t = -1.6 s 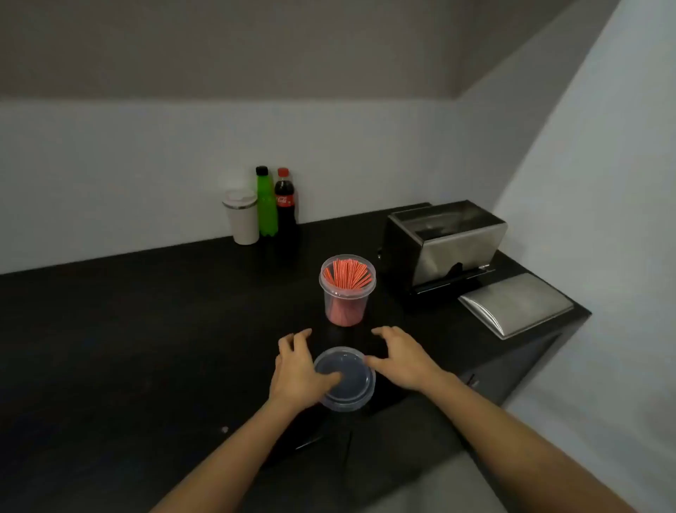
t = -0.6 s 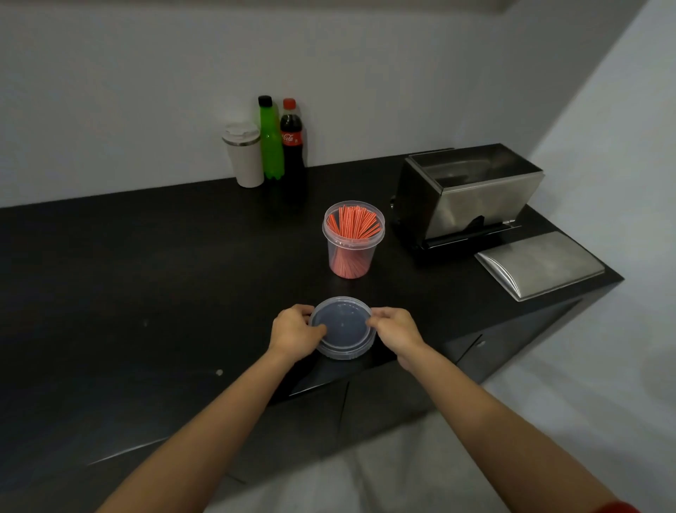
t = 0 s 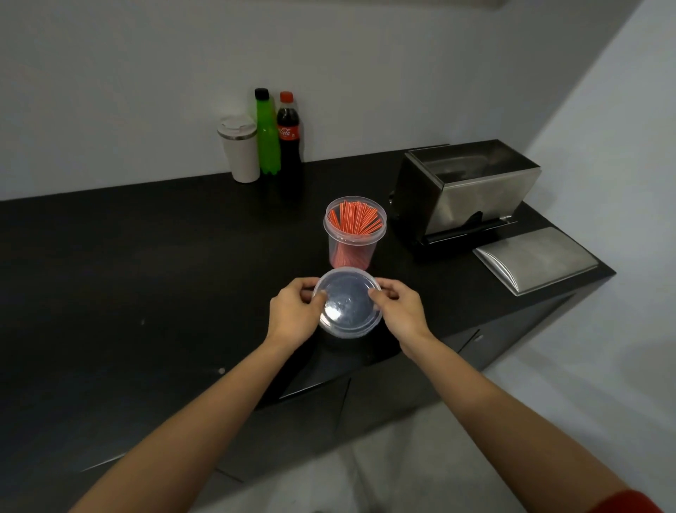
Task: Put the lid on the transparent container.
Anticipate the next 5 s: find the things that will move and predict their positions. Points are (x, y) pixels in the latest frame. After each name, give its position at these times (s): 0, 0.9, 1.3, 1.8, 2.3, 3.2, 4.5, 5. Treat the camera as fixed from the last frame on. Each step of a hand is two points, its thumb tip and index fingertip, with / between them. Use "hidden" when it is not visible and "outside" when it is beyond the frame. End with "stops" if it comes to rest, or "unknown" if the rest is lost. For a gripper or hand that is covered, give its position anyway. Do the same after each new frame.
round clear plastic lid: (348, 301) (364, 208) (366, 201) (356, 210) stops
left hand: (322, 290)/(320, 279) (339, 198)/(331, 185) (341, 189)/(333, 181) (331, 198)/(325, 192) (333, 203)/(326, 195) (340, 188)/(336, 213) (348, 200)/(327, 198) (334, 200)/(328, 198)
right hand: (371, 289)/(371, 278) (390, 196)/(392, 188) (386, 192)/(387, 187) (372, 199)/(374, 197) (372, 204)/(371, 199) (363, 188)/(365, 213) (366, 189)/(367, 209) (371, 190)/(367, 208)

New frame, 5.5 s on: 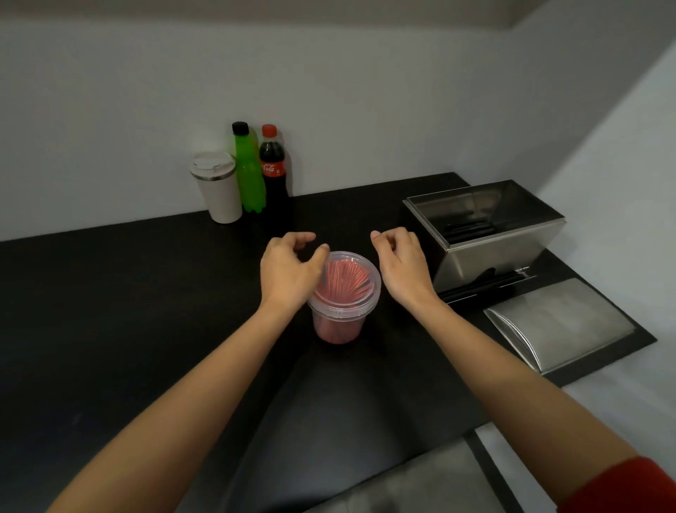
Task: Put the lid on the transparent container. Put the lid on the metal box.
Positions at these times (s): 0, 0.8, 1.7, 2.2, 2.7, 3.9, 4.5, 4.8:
curved metal lid: (560, 323) (560, 323) (560, 323) (560, 324) (562, 327) (577, 327) (590, 327) (582, 297)
left hand: (323, 243)/(310, 230) (512, 285)/(485, 237) (549, 335)/(507, 297) (535, 334)/(489, 299) (541, 338)/(492, 295) (547, 331)/(501, 303) (569, 336)/(511, 300) (569, 322)/(495, 266)
right hand: (373, 232)/(375, 239) (531, 282)/(524, 273) (593, 307)/(606, 294) (594, 301)/(607, 298) (601, 294)/(604, 307) (620, 291)/(614, 319) (637, 290)/(632, 321) (633, 261)/(620, 258)

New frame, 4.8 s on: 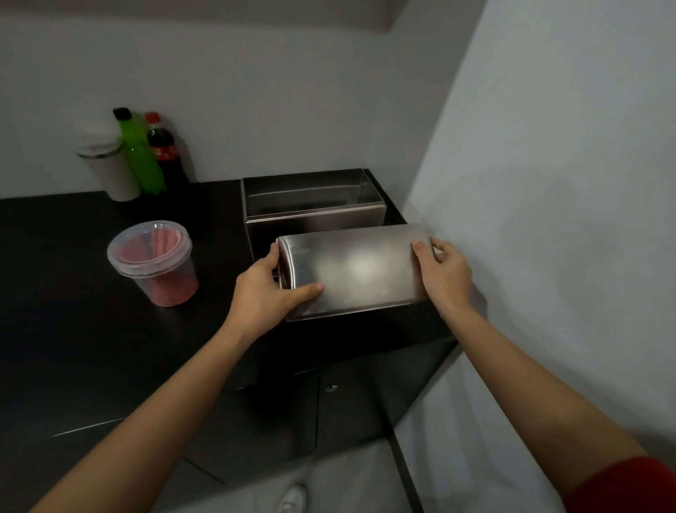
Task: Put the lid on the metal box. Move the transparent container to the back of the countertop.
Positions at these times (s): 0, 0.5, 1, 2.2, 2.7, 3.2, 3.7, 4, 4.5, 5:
curved metal lid: (355, 269) (321, 192) (314, 180) (315, 192) (314, 195) (312, 195) (309, 193) stops
left hand: (320, 286)/(276, 235) (272, 199)/(246, 166) (270, 179)/(239, 157) (271, 187)/(238, 171) (271, 192)/(237, 176) (271, 192)/(236, 176) (264, 189)/(231, 167) (258, 195)/(230, 167) (205, 238)/(173, 203) (171, 246)/(132, 200)
right hand: (416, 240)/(424, 240) (374, 165)/(392, 167) (359, 159)/(375, 160) (353, 170)/(366, 175) (352, 171)/(367, 174) (355, 170)/(367, 172) (359, 171)/(372, 171) (343, 172)/(354, 165) (266, 208)/(274, 195) (178, 216)/(188, 197)

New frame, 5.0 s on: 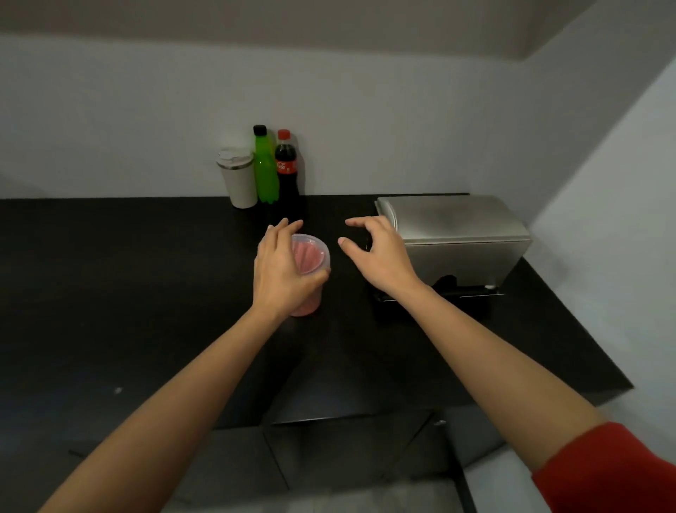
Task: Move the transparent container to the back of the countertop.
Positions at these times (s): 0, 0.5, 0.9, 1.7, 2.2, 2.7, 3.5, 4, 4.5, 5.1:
round clear plastic lid: (303, 256) (296, 256) (301, 249) (311, 224) (314, 209) (320, 191) (325, 175) (327, 170) stops
transparent container of red straws: (303, 280) (299, 280) (303, 272) (312, 245) (315, 229) (319, 209) (324, 191) (325, 185) stops
left hand: (329, 264)/(297, 217) (310, 290)/(275, 222) (312, 280)/(279, 221) (319, 258)/(296, 225) (317, 245)/(299, 219) (314, 229)/(303, 210) (315, 204)/(306, 194) (317, 198)/(307, 189) stops
right hand: (341, 236)/(346, 218) (297, 261)/(319, 234) (302, 253)/(323, 226) (316, 223)/(341, 215) (302, 236)/(337, 204) (301, 213)/(326, 194) (318, 205)/(335, 189) (322, 199)/(339, 187) stops

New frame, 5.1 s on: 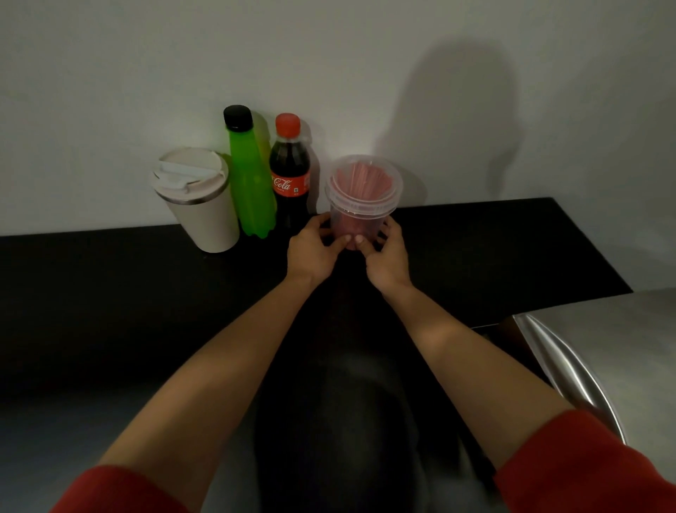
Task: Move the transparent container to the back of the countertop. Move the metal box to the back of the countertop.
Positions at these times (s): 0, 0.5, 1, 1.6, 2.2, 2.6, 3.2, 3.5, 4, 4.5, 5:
curved metal lid: (627, 374) (627, 374) (627, 374) (627, 374) (627, 374) (627, 374) (632, 337) (620, 323) (582, 276) (552, 240) (534, 218)
stainless steel dispenser box: (607, 402) (607, 402) (607, 402) (607, 402) (607, 402) (616, 395) (597, 379) (587, 366) (556, 318) (530, 283) (514, 262)
left hand: (350, 236)/(328, 212) (343, 241)/(326, 219) (386, 268)/(378, 245) (659, 494)/(589, 358) outside/(540, 432) outside/(519, 410) (576, 494)/(494, 379) (568, 479)/(486, 367) (531, 414)/(460, 314) (503, 367)/(446, 277) (484, 334)/(434, 260)
right hand: (358, 236)/(380, 212) (368, 236)/(391, 222) (422, 231)/(440, 210) outside outside outside (661, 456)/outside (648, 440)/outside (609, 386)/(650, 333) (575, 344)/(616, 296) (558, 316)/(596, 272)

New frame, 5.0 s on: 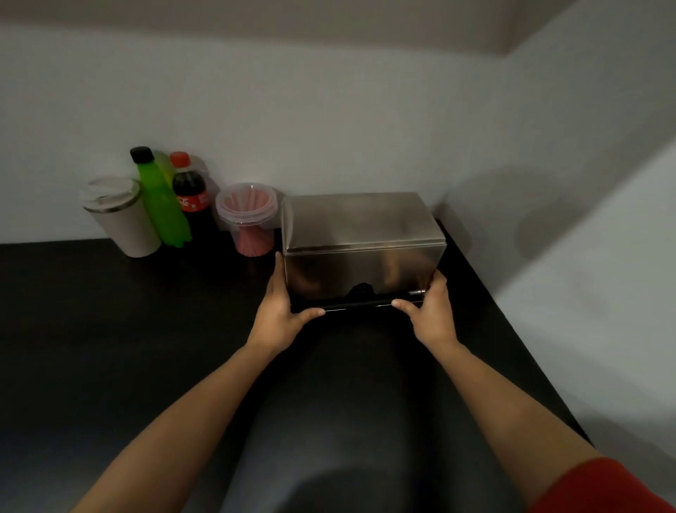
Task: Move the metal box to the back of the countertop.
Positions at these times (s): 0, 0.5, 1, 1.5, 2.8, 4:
curved metal lid: (361, 221) (352, 205) (349, 196) (350, 193) stops
stainless steel dispenser box: (360, 258) (352, 240) (349, 230) (350, 225) stops
left hand: (323, 311)/(283, 252) (316, 287)/(280, 243) (315, 275)/(281, 232) (317, 270)/(283, 226) (318, 267)/(287, 228) (310, 272)/(287, 230)
right hand: (393, 300)/(425, 265) (383, 280)/(412, 250) (379, 268)/(406, 242) stops

